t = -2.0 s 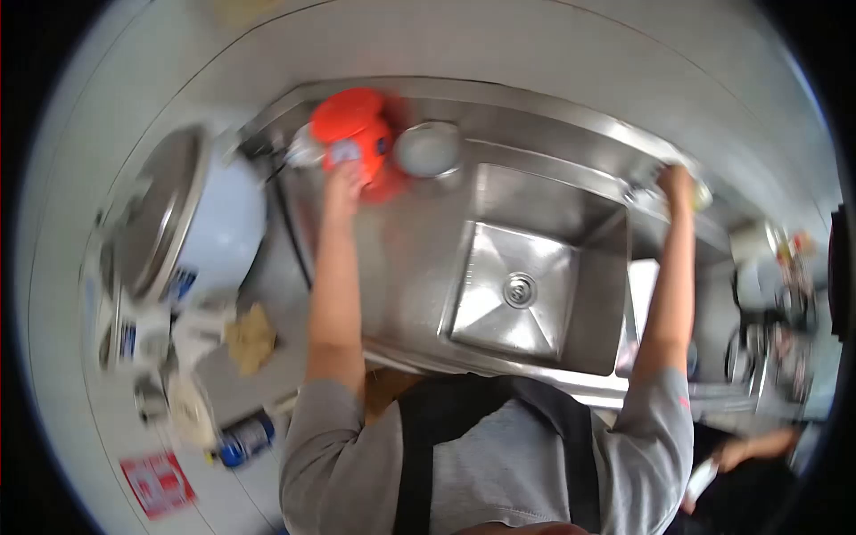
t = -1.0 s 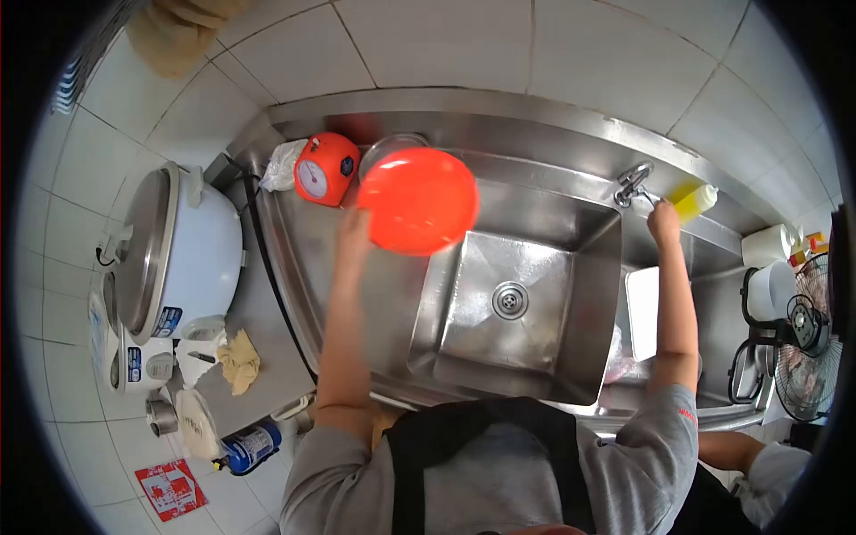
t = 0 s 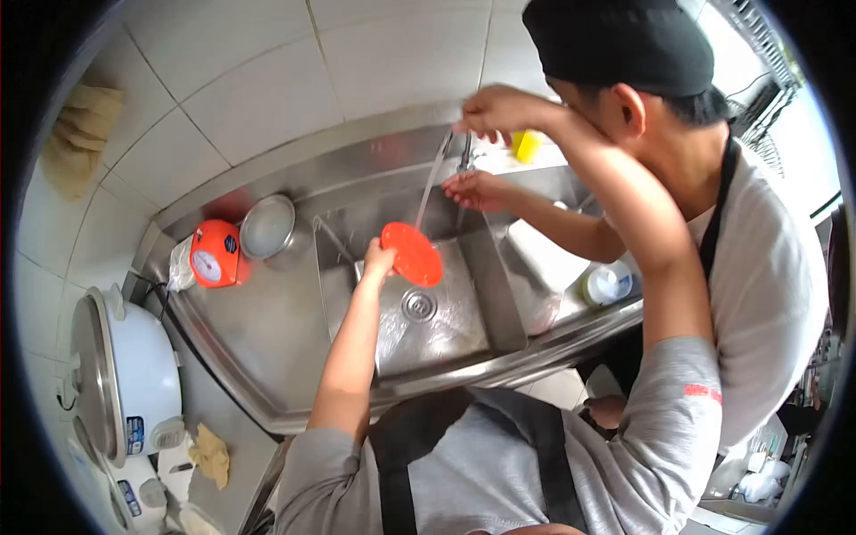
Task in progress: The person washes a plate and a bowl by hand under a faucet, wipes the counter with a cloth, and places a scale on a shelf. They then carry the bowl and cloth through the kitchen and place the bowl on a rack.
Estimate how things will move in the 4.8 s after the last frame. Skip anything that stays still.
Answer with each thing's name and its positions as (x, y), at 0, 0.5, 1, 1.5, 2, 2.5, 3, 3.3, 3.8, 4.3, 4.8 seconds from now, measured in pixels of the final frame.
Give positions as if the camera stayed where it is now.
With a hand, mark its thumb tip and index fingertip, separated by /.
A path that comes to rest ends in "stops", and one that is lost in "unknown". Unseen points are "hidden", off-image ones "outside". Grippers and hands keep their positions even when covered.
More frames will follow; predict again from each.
orange plastic scale plate: (412, 254) (395, 267) (447, 226) (434, 218) (407, 270) (425, 277) (432, 284) (467, 259) (471, 237) (416, 279) (433, 280)
soapy green sponge: hidden hidden hidden hidden (621, 269) (618, 277) (612, 276) (608, 278) (589, 207) (407, 256) (429, 246)
left hand: (397, 247)/(391, 239) (378, 259)/(376, 251) (421, 197)/(421, 200) (417, 195)/(415, 199) (383, 264)/(383, 260) (392, 267)/(396, 264) (402, 300)/(399, 293) (432, 283)/(431, 271) (435, 246)/(419, 232) (374, 270)/(379, 257) (414, 266)/(406, 253)
right hand: (457, 127)/(482, 135) (425, 214)/(433, 218) (421, 170)/(416, 177) (498, 163)/(501, 160) (489, 156)/(490, 147) (594, 276)/(601, 272) (594, 275)/(601, 271) (594, 282)/(598, 275) (564, 209)/(543, 196) (394, 252)/(393, 242) (418, 249)/(420, 238)

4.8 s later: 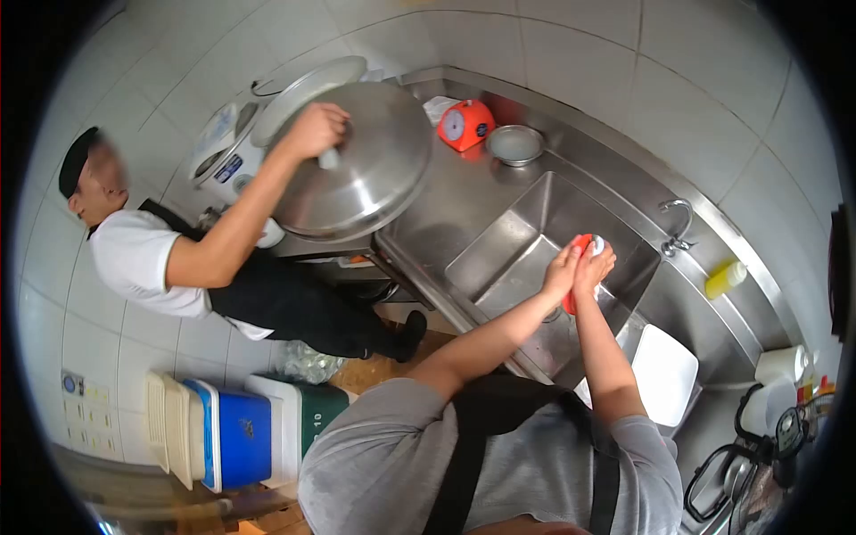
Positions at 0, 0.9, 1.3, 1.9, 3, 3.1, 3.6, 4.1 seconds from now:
orange plastic scale plate: (576, 270) (601, 296) (603, 286) (579, 276) (566, 266) (569, 270) (558, 255) (612, 245)
soapy green sponge: (597, 246) (623, 284) (617, 275) (605, 274) (608, 272) (619, 266) (644, 270) (684, 254)
left hand: (576, 249)/(580, 240) (596, 277)/(597, 259) (589, 264)/(589, 247) (564, 249)/(565, 232) (544, 253)/(548, 242) (548, 260)/(547, 248) (543, 253)/(540, 239) (602, 220)/(604, 219)
right hand: (589, 250)/(598, 247) (606, 276)/(626, 257) (591, 269)/(608, 245) (586, 269)/(601, 247) (587, 261)/(601, 248) (607, 252)/(603, 245) (623, 266)/(637, 262) (671, 263)/(685, 247)

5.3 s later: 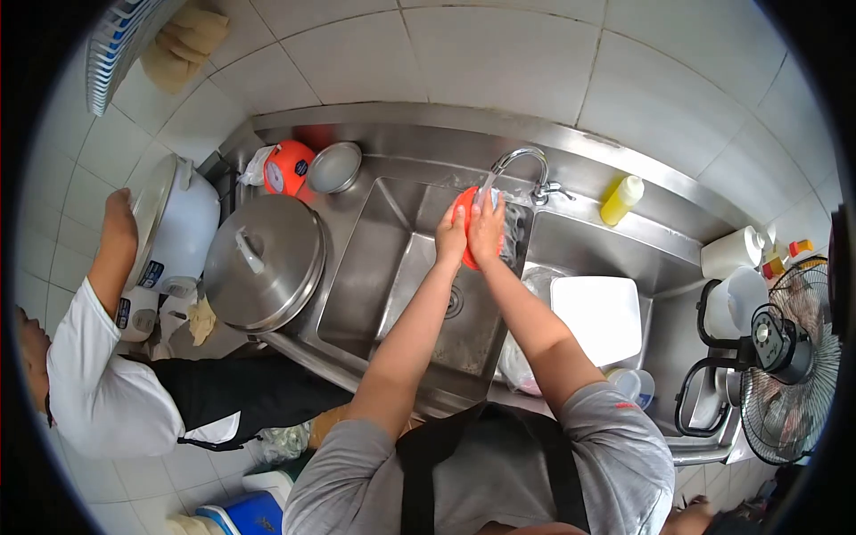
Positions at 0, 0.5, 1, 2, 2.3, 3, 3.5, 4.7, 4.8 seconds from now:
orange plastic scale plate: (476, 227) (469, 210) (473, 212) (499, 225) (500, 219) (467, 235) (489, 233) (467, 232) (460, 230)
soapy green sponge: (487, 199) (493, 203) (540, 240) (623, 317) (626, 342) (628, 389) stops
left hand: (458, 205)/(458, 199) (480, 188)/(468, 181) (486, 201)/(471, 181) (503, 197)/(507, 188) (496, 185)/(490, 183) (445, 206)/(449, 200) (474, 199)/(478, 195) (450, 213)/(432, 208) (460, 214)/(430, 200)
right hand: (475, 207)/(488, 191) (482, 202)/(481, 197) (475, 196)/(483, 186) (603, 318)/(610, 310) (630, 334)/(640, 330) (474, 174)/(462, 188) (458, 189)/(457, 199) (468, 200)/(471, 199) (464, 195)/(466, 194)

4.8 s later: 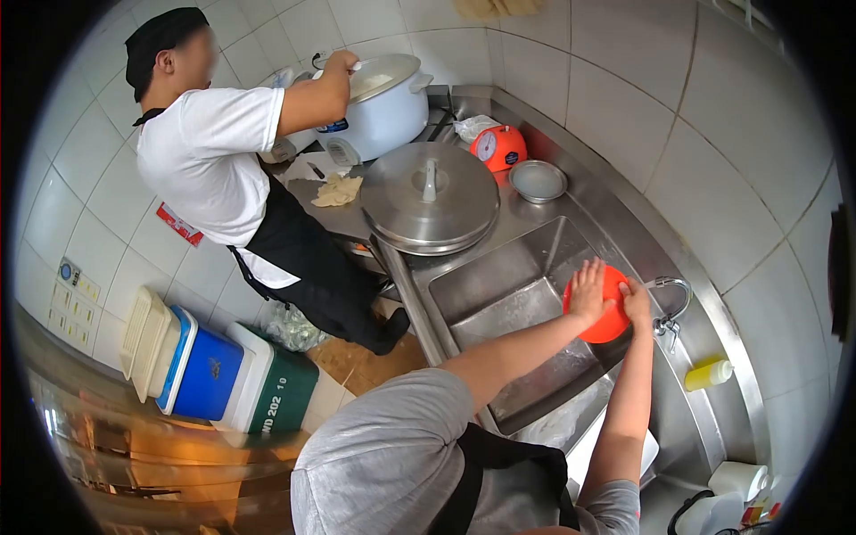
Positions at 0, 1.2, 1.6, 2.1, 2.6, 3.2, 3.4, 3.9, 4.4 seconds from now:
orange plastic scale plate: (601, 304) (620, 315) (584, 297) (531, 357) (511, 410) stops
left hand: (612, 293)/(601, 265) (634, 305)/(630, 298) (578, 277)/(575, 275) (529, 386)/(531, 373) (508, 407)/(504, 401) (504, 407)/(500, 400) (506, 408)/(502, 401) (505, 406)/(503, 402) (512, 405)/(509, 401)
right hand: (622, 282)/(622, 283) (677, 357)/(680, 358) (697, 318)/(693, 321) (547, 360)/(550, 347) (517, 395)/(514, 388) (518, 397)/(511, 392) (518, 396)/(512, 389) (516, 398)/(509, 390) (518, 392)/(518, 388)

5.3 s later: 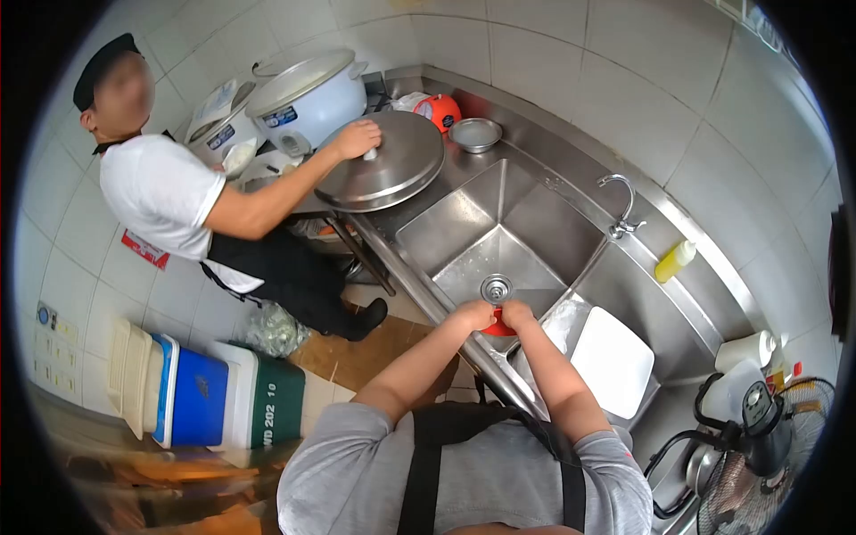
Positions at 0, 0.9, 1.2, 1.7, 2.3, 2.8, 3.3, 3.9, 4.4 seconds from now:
orange plastic scale plate: (498, 322) (511, 278) (518, 238) (539, 196) (468, 102) (426, 122) (433, 127) (443, 145) (454, 166)
orange kitchen scale: (436, 112) (436, 112) (436, 112) (431, 112) (419, 132) (424, 165) (437, 181) (436, 184) (445, 216)
left hand: (493, 321)/(488, 321) (494, 291)/(494, 286) (496, 246)/(478, 235) (442, 117)/(427, 109) (426, 125)/(410, 106) (421, 159)/(414, 133) (413, 152)/(416, 158) (416, 153)/(423, 160) (422, 176)/(437, 186)
right hand: (502, 309)/(502, 313) (534, 279)/(531, 266) (542, 243)/(542, 237) (566, 203)/(575, 189) (478, 114)/(482, 112) (447, 128)/(446, 126) (454, 127)/(463, 120) (451, 166)/(462, 182) (439, 210)/(470, 210)

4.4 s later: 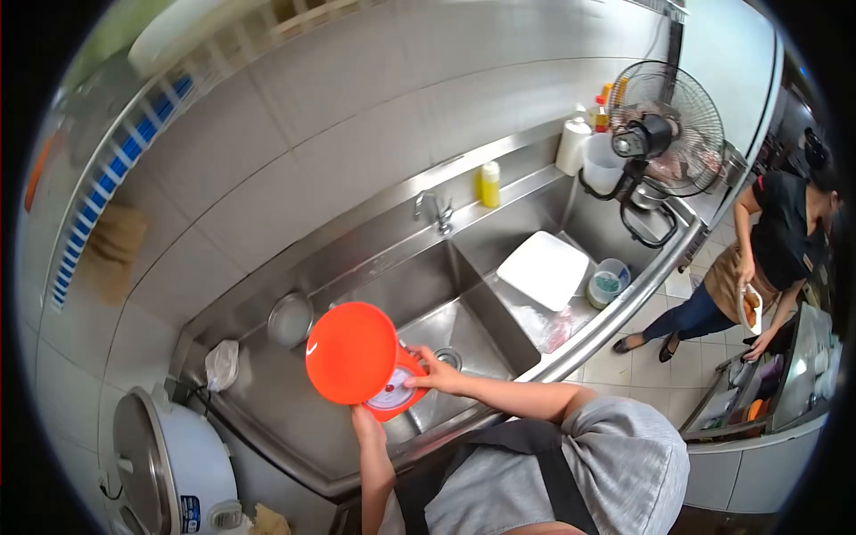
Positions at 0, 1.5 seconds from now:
orange plastic scale plate: (352, 352) (587, 155)
orange kitchen scale: (392, 384) (641, 187)
left hand: (350, 391)/(358, 380) (573, 260)/(576, 257)
right hand: (408, 383)/(407, 352) (622, 212)/(603, 208)

